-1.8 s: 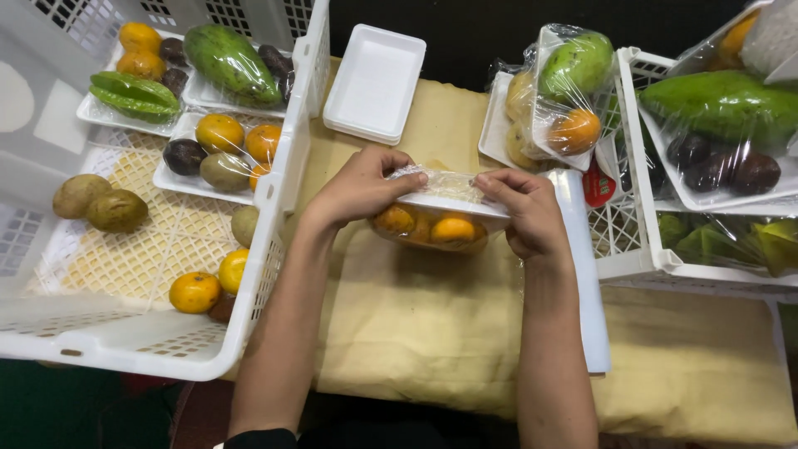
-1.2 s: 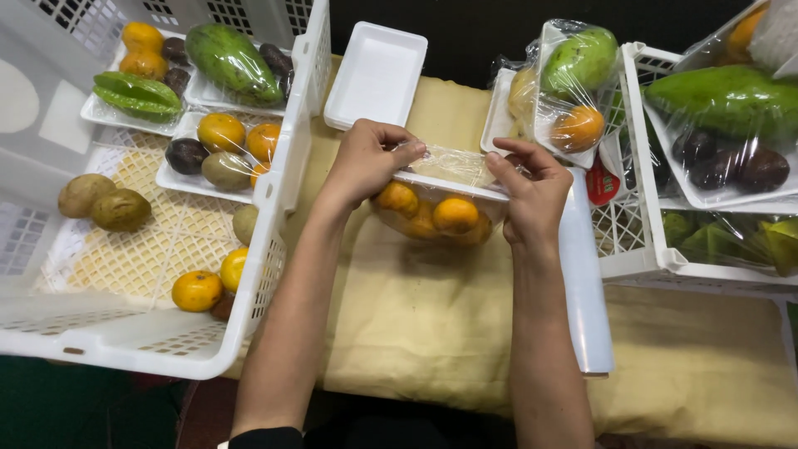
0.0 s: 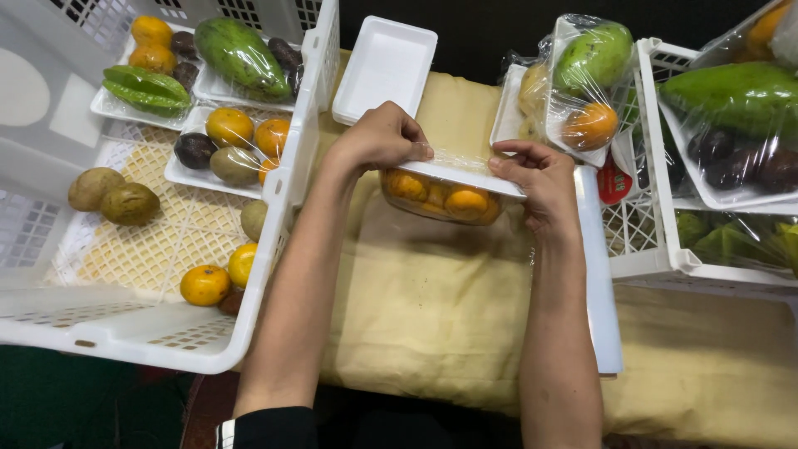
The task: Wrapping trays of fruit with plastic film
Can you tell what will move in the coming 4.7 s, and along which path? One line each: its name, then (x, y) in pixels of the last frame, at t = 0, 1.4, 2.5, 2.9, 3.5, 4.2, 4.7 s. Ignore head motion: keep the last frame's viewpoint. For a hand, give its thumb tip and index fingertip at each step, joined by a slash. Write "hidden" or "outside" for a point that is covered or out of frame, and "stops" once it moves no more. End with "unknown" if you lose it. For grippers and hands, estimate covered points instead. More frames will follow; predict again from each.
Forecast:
left hand: (427, 155)/(428, 155) (422, 158)/(441, 154) (413, 123)/(435, 143) (438, 187)/(424, 132) (436, 195)/(416, 135) (432, 192)/(417, 133) (435, 194)/(422, 144)
right hand: (490, 162)/(501, 146) (539, 158)/(524, 158) (495, 154)/(493, 171) (500, 153)/(496, 169) (498, 151)/(490, 144) (512, 147)/(502, 152) (512, 139)/(500, 159)

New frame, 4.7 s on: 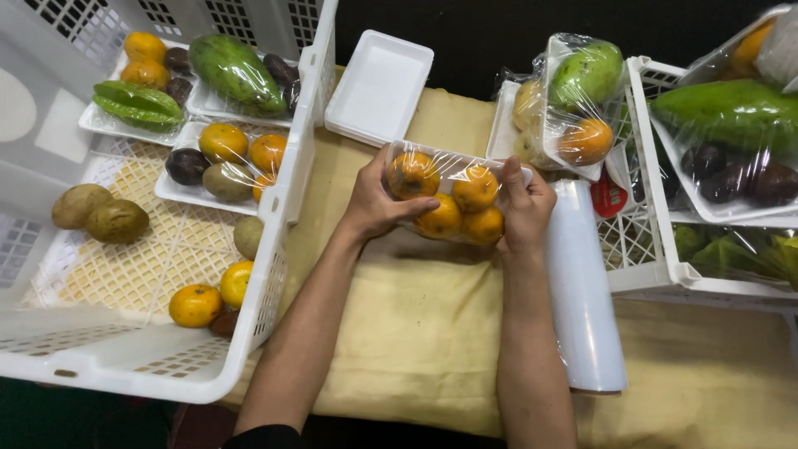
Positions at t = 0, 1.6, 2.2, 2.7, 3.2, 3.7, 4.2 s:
film-wrapped tray of oranges: (451, 193) (97, 183) (122, 164) (151, 141) (188, 108) (230, 108) (333, 119)
left hand: (435, 210)/(421, 159) (70, 164)/(78, 153) unknown
right hand: (512, 154)/(499, 174) (512, 168)/(469, 162) (347, 172)/(352, 113) (209, 134)/(211, 58) (260, 92)/(265, 61) (318, 85)/(356, 34) (413, 115)/(419, 87)

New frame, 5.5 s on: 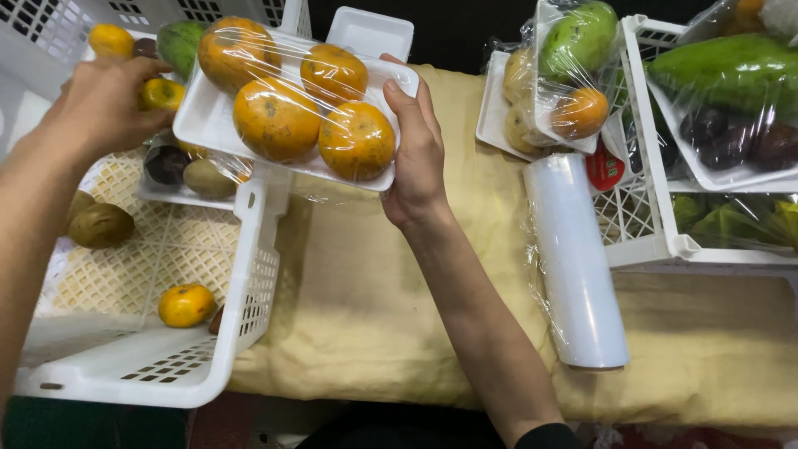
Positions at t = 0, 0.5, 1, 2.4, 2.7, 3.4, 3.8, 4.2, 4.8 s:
film-wrapped tray of oranges: (293, 102) (289, 106) (288, 106) (290, 107) (287, 107) (90, 154) (145, 256) (145, 268) (160, 281)
loose orange: (186, 306) (187, 310) hidden hidden hidden hidden (226, 156) stops
dark passion fruit: (216, 322) (216, 322) (216, 322) (157, 128) (154, 134) stops
left hand: (170, 116)/(163, 68) (202, 324)/(200, 287) (205, 167)/(195, 144) (172, 168)/(152, 170) (225, 312)/(232, 309) unknown
right hand: (392, 89)/(383, 64) (387, 88)/(377, 63) (385, 87)/(376, 66) (385, 91)/(379, 69) (386, 94)/(378, 72) (142, 155)/(151, 93) (164, 230)/(149, 225) (180, 229)/(137, 213) (153, 236)/(141, 214)

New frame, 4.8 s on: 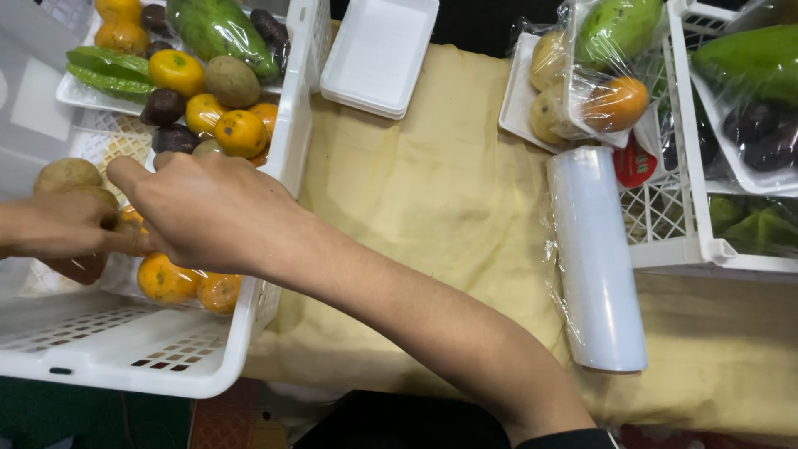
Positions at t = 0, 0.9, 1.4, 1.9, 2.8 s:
oval dark olive fruit: (96, 197) (96, 197) (86, 225) (86, 235) (247, 189)
left hand: (158, 240)/(107, 256) (88, 200)/(91, 176) (78, 255)/(94, 210) (86, 239)/(81, 226) (236, 185)/(225, 159)
right hand: (164, 213)/(151, 189) (141, 216)/(142, 182) (142, 214)/(144, 181) (143, 211)/(144, 184) (339, 114)/(323, 74)

